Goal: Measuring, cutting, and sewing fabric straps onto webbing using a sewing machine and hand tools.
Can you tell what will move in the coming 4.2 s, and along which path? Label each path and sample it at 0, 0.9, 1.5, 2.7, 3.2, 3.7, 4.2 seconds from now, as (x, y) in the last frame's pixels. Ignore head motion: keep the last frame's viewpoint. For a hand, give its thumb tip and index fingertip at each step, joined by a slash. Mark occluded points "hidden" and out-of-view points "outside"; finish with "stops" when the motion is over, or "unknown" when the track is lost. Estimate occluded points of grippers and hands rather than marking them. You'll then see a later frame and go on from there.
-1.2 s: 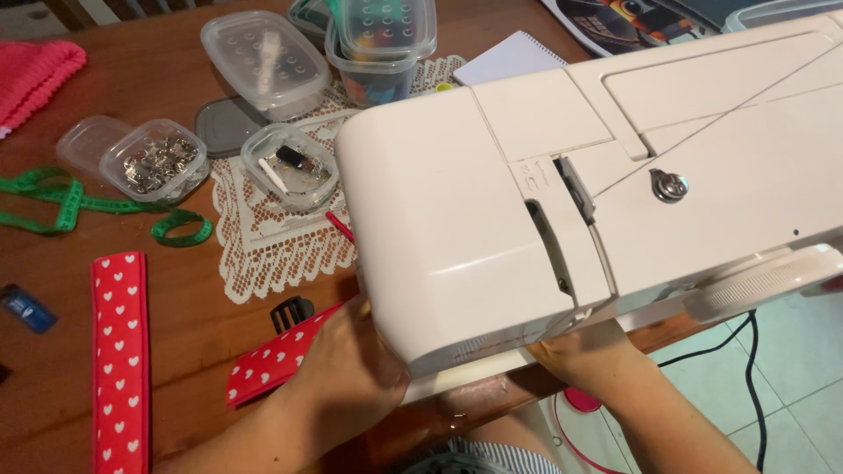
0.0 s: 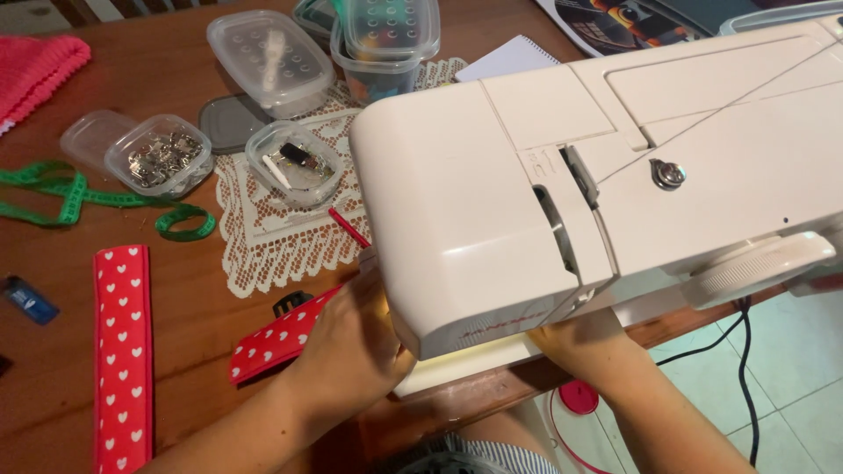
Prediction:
left hand: (399, 338)/(404, 292) (394, 337)/(389, 318) (385, 333)/(392, 308) (395, 346)/(390, 337) (412, 351)/(407, 326) (404, 353)/(399, 339) (422, 351)/(407, 345)
right hand: (547, 300)/(532, 291) (604, 322)/(605, 319) (682, 327)/(704, 317) (686, 321)/(691, 321) (686, 320)/(695, 314) (679, 324)/(715, 301) (675, 338)/(742, 321)

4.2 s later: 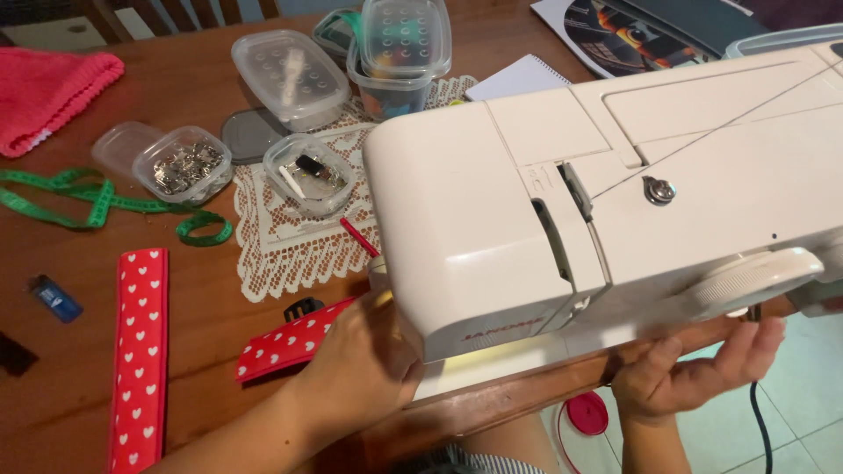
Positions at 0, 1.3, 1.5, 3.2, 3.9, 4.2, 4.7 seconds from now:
red heart-print strap with black buckle: (298, 338) (299, 341) (301, 343) (291, 352) (311, 349) (344, 386) (355, 417)
left hand: (427, 352)/(412, 346) (444, 340)/(408, 343) (443, 346)/(427, 334) (431, 338)/(424, 331) (433, 350)/(438, 348) (444, 408)/(444, 395) (245, 351)/(248, 350)
right hand: (677, 347)/(743, 330) (510, 313)/(510, 275) (507, 330)/(518, 275) (838, 406)/(773, 367) (543, 310)/(546, 281) (517, 321)/(545, 313) (534, 363)/(524, 343)

